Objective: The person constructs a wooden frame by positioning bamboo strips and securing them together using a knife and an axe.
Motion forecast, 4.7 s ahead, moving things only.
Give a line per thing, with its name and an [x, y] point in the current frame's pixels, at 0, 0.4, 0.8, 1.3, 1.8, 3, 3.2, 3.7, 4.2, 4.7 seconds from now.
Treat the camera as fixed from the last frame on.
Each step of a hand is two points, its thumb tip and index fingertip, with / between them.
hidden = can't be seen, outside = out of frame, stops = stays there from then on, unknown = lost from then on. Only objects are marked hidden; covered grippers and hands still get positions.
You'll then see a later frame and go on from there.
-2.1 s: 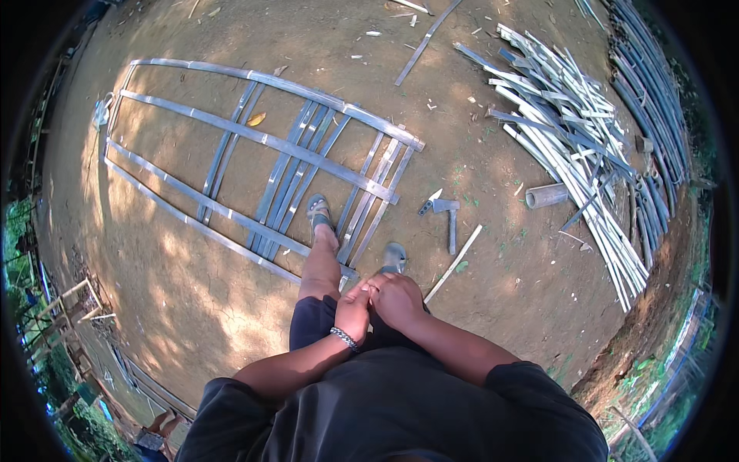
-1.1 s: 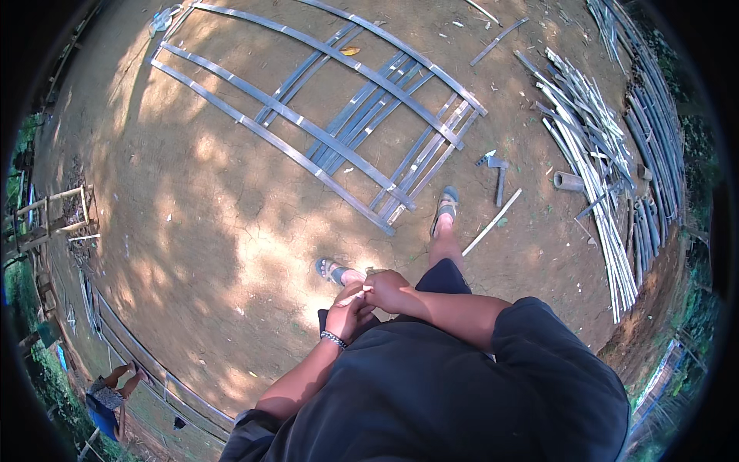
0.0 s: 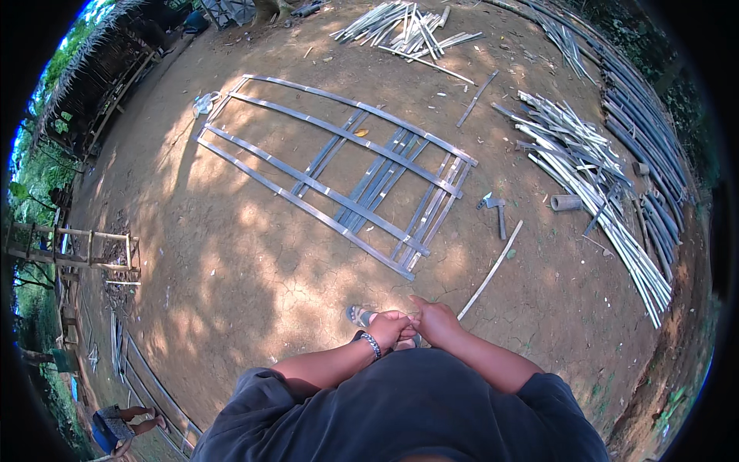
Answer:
left hand: [411, 316]/[413, 324] [401, 317]/[407, 322] [383, 321]/[389, 327] [382, 320]/[390, 324] [388, 317]/[395, 315] [263, 304]/[266, 296] [238, 297]/[241, 292] [206, 295]/[210, 290] [196, 249]/[198, 255] [199, 172]/[200, 173]
right hand: [412, 322]/[412, 298] [404, 324]/[401, 301] [386, 332]/[389, 314] [388, 326]/[391, 322] [395, 325]/[397, 319] [264, 308]/[267, 301] [236, 299]/[240, 294] [214, 292]/[215, 285] [208, 247]/[211, 245] [202, 169]/[204, 173]

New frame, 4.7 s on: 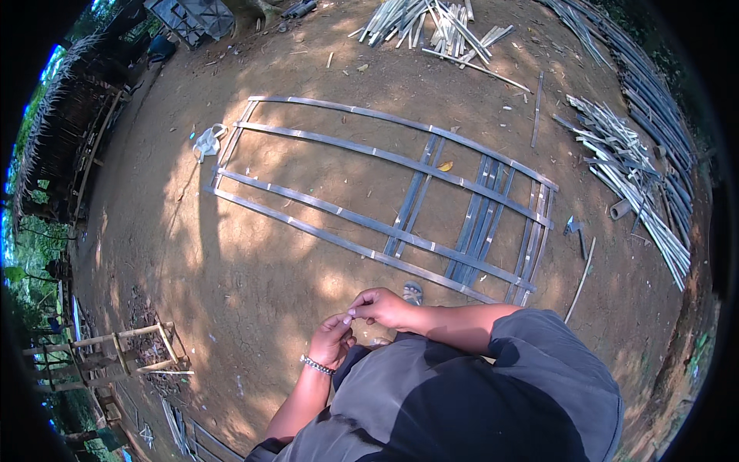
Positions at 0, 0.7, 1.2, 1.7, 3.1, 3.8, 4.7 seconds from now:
short flat bamboo strip: [412, 188] [412, 188] [412, 188] [412, 188] [380, 199] stops
left hand: [347, 317]/[350, 320] [278, 238]/[276, 242] [297, 251]/[294, 257] [318, 201]/[315, 207] [362, 209]/[360, 210] stops
right hand: [349, 312]/[350, 314] [323, 259]/[330, 264] [347, 295]/[356, 297] [381, 255]/[389, 253] [366, 245]/[372, 244] [377, 244]/[382, 243] [374, 247]/[377, 240]

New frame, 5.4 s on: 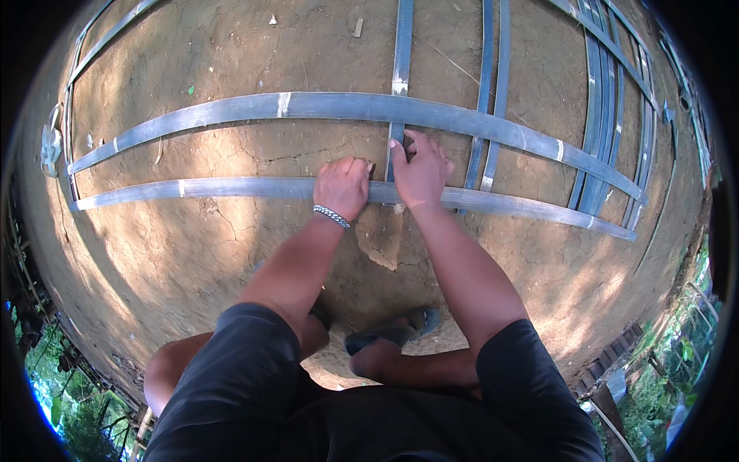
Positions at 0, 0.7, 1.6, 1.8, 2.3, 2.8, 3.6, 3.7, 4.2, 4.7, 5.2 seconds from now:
short flat bamboo strip: [403, 55] [400, 51] [404, 6] [406, 4] [399, 5] [398, 8] stops
left hand: [367, 168]/[362, 171] [367, 165]/[361, 169] [360, 157]/[354, 160] [361, 157]/[354, 161] [360, 157]/[354, 162] [360, 156]/[355, 161] [361, 158]/[354, 164] [361, 159]/[354, 164] [359, 158]/[353, 164] [353, 157]/[347, 164] [348, 151]/[339, 155]
right hand: [396, 150]/[410, 135] [381, 138]/[400, 131] [378, 148]/[397, 135] [379, 148]/[400, 134] [377, 146]/[396, 135] [379, 150]/[399, 133] [402, 160]/[415, 136] [402, 161]/[412, 138] [403, 163]/[407, 140] [398, 164]/[403, 141] [398, 157]/[405, 135]

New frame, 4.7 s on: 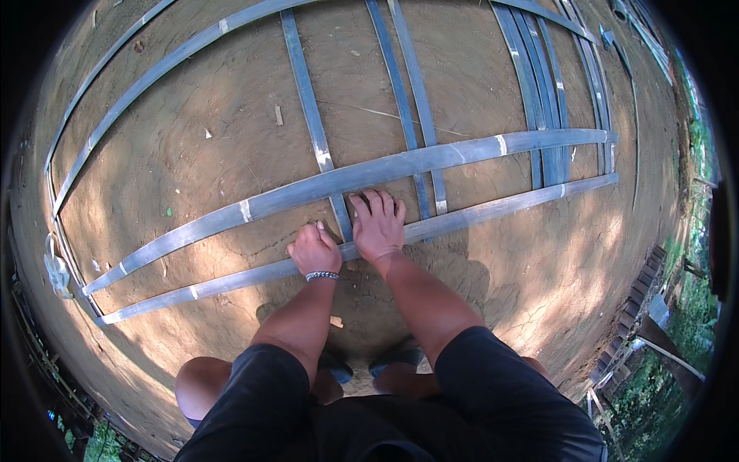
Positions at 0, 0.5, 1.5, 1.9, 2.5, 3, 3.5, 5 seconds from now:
short knife with dark handle: [604, 36] [604, 36] [604, 36] [604, 36] [604, 36] [604, 36] [604, 36] [647, 139]
small axe with dark handle: [618, 49] [618, 49] [618, 49] [618, 49] [618, 49] [618, 49] [618, 49] [660, 112]
left hand: [320, 225]/[318, 232] [314, 221]/[309, 226] [310, 221]/[307, 228] [304, 226]/[301, 230] [309, 373]/[313, 380] [585, 324]/[583, 336] [675, 124]/[673, 124] [638, 159]/[634, 171]
right hand: [358, 218]/[355, 197] [356, 213]/[354, 192] [540, 329]/[545, 312] [539, 316]/[544, 302] [565, 344]/[564, 332] [648, 274]/[642, 261] [674, 218]/[670, 216] [656, 131]/[656, 130]

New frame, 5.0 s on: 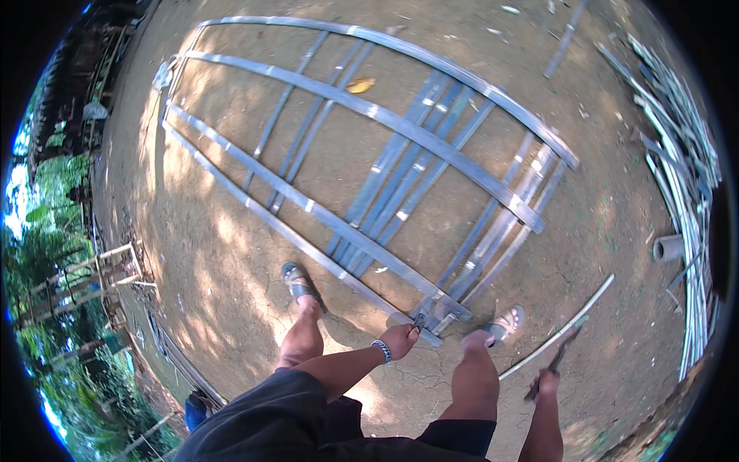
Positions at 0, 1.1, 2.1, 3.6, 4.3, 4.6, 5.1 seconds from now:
short knife with dark handle: [421, 315] [150, 235] [226, 212] [236, 228] [239, 220] [251, 202] [253, 200]
small axe with dark handle: [557, 358] [274, 319] [274, 263] [265, 258] stops
left hand: [416, 328]/[409, 333] [158, 245]/[160, 252] [233, 211]/[234, 207] [242, 214]/[247, 218] [244, 183]/[249, 176] [248, 185]/[252, 176] [250, 181]/[253, 170]
right hand: [538, 369]/[540, 370] [280, 331]/[291, 327] [271, 271]/[284, 277] [247, 232]/[247, 234] [250, 222]/[255, 227] [259, 202]/[268, 208] [261, 202]/[271, 209]

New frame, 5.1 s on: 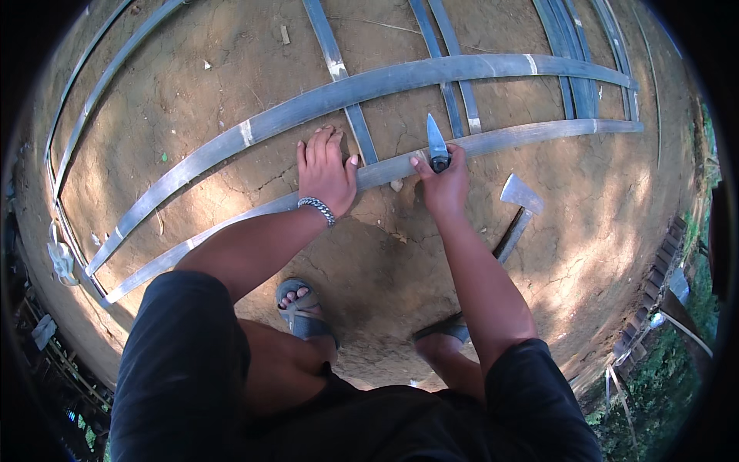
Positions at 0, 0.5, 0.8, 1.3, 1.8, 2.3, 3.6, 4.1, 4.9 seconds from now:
short knife with dark handle: [436, 146] [436, 158] [418, 226] [414, 211] [401, 200] [400, 196] [402, 189] [395, 187] [391, 179]
left hand: [352, 155]/[338, 133] [339, 146]/[323, 129] [333, 149]/[320, 135] [341, 151]/[331, 133] [346, 152]/[337, 134] [349, 152]/[338, 134] unknown
right hand: [415, 160]/[444, 152] [418, 172]/[443, 159] [409, 243]/[420, 227] [419, 236]/[421, 213] [410, 223]/[409, 203] [411, 221]/[408, 200] [416, 215]/[411, 197] [408, 211]/[410, 196] [416, 201]/[415, 194]

